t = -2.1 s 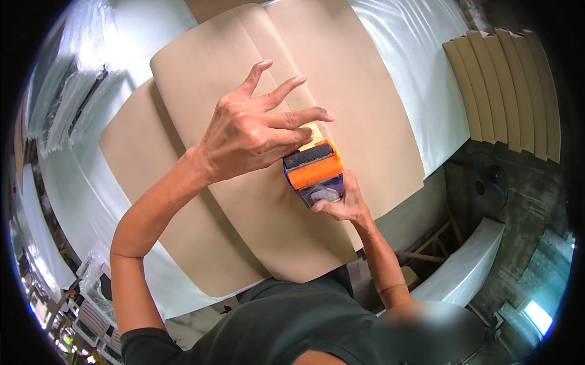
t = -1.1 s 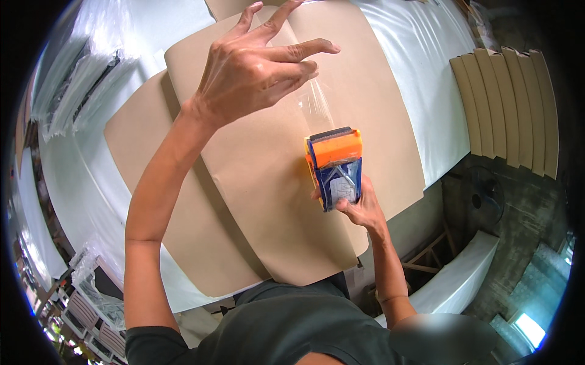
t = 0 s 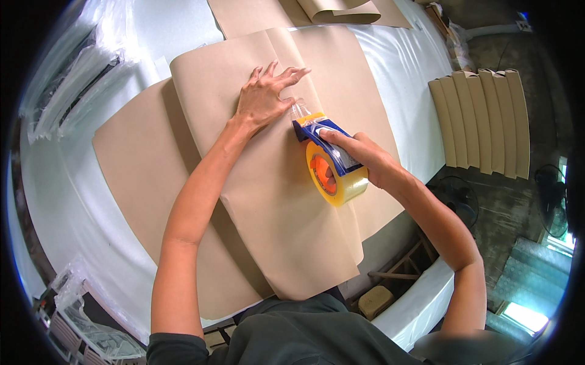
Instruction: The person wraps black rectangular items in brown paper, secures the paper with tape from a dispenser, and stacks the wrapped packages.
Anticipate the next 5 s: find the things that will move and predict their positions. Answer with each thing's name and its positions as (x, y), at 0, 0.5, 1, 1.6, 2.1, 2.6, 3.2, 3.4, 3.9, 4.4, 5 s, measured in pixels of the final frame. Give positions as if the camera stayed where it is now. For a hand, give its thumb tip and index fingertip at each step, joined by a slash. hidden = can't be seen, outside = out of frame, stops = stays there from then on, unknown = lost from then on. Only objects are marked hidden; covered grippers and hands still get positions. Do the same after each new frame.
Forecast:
orange and blue tape dispenser: (332, 157) (330, 156) (333, 155) (338, 164) (367, 258) (391, 282) (310, 109) (299, 71) (401, 173) (375, 169) (375, 169)
brown paper-wrapped package: (267, 162) (267, 162) (267, 162) (267, 162) (267, 162) (267, 162) (267, 162) (267, 162) (267, 162) (275, 186) (268, 186)
left hand: (299, 95)/(307, 75) (297, 75)/(300, 59) (321, 107)/(331, 87) (322, 106)/(330, 87) unknown
right hand: (322, 131)/(326, 157) (314, 132)/(328, 145) (307, 146)/(314, 126) (314, 156)/(324, 136) (350, 259)/(357, 238) (368, 286)/(364, 274) (312, 126)/(341, 95) (305, 88)/(332, 55) (397, 193)/(415, 178) (331, 243)/(347, 227) (267, 280)/(263, 264)

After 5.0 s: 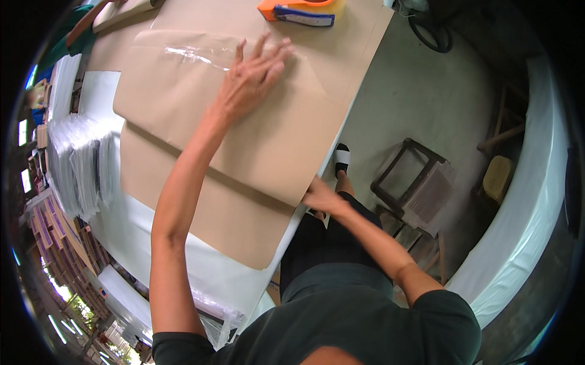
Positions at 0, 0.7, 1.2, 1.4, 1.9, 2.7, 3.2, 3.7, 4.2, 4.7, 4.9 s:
brown paper-wrapped package: (229, 109) (233, 95) (230, 92) (227, 89) (223, 88) (223, 101) (236, 108) (247, 107) (241, 102) stops
left hand: (276, 63)/(288, 46) (253, 169)/(256, 138) (253, 166)/(250, 140) (255, 163)/(252, 139) (255, 168)/(247, 136) (251, 111)/(240, 88) (248, 114)/(234, 90) (265, 130)/(239, 105) (273, 144)/(249, 113) (263, 156)/(236, 123) (268, 140)/(239, 105)
right hand: (287, 197)/(279, 183) (306, 133)/(307, 121) (302, 174)/(315, 154) (277, 186)/(290, 180) (419, 115)/(403, 123) (341, 108)/(343, 113) (384, 167)/(371, 160) (294, 141)/(252, 113) (303, 104)/(259, 86) (296, 99)/(263, 80) (301, 101)/(268, 81)

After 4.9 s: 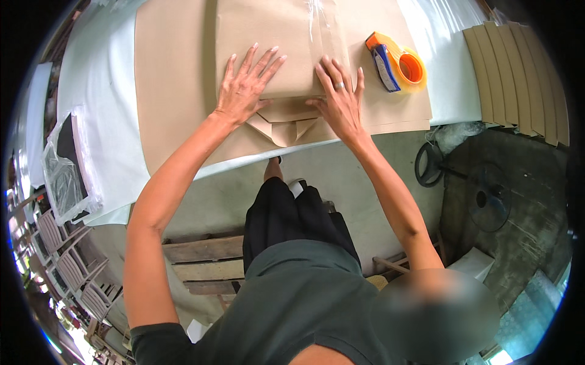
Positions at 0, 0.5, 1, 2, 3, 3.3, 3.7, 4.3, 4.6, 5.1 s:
orange and blue tape dispenser: (396, 64) (396, 64) (396, 64) (396, 64) (396, 64) (396, 64) (396, 64) (396, 64) (396, 64) (383, 54)
brown paper-wrapped package: (282, 57) (285, 58) (283, 58) (284, 54) (274, 35) (272, 28) (281, 23) (283, 20) (279, 22) (281, 30)
right hand: (315, 102)/(319, 68) (230, 170)/(243, 133) (296, 131)/(287, 108) (312, 133)/(302, 124) (311, 98)/(309, 99) (308, 95)/(306, 92) (303, 106)/(313, 91) (303, 98)/(284, 81) (306, 90)/(287, 75) (386, 60)/(373, 27)

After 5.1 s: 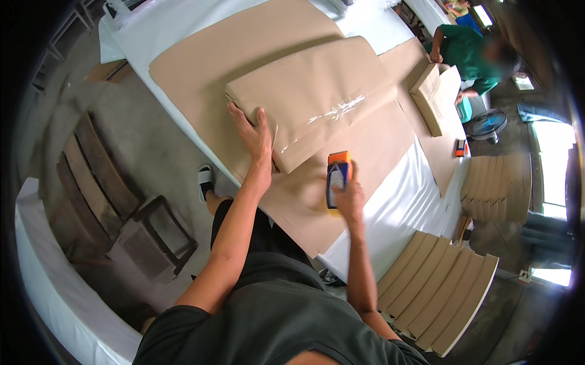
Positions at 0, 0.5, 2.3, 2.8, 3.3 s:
orange and blue tape dispenser: (339, 182) (277, 92) (374, 188) (370, 184) (370, 184)
brown paper-wrapped package: (309, 102) (312, 105) (319, 97) (314, 98) (322, 98)
left hand: (261, 109)/(233, 104) (260, 108)/(238, 100) (326, 134)/(338, 117) (293, 95)/(307, 77) (316, 62)/(315, 55)
right hand: (336, 187)/(355, 163) (254, 81)/(257, 67) (358, 193)/(371, 174) (363, 152)/(370, 147) (379, 128)/(369, 125)

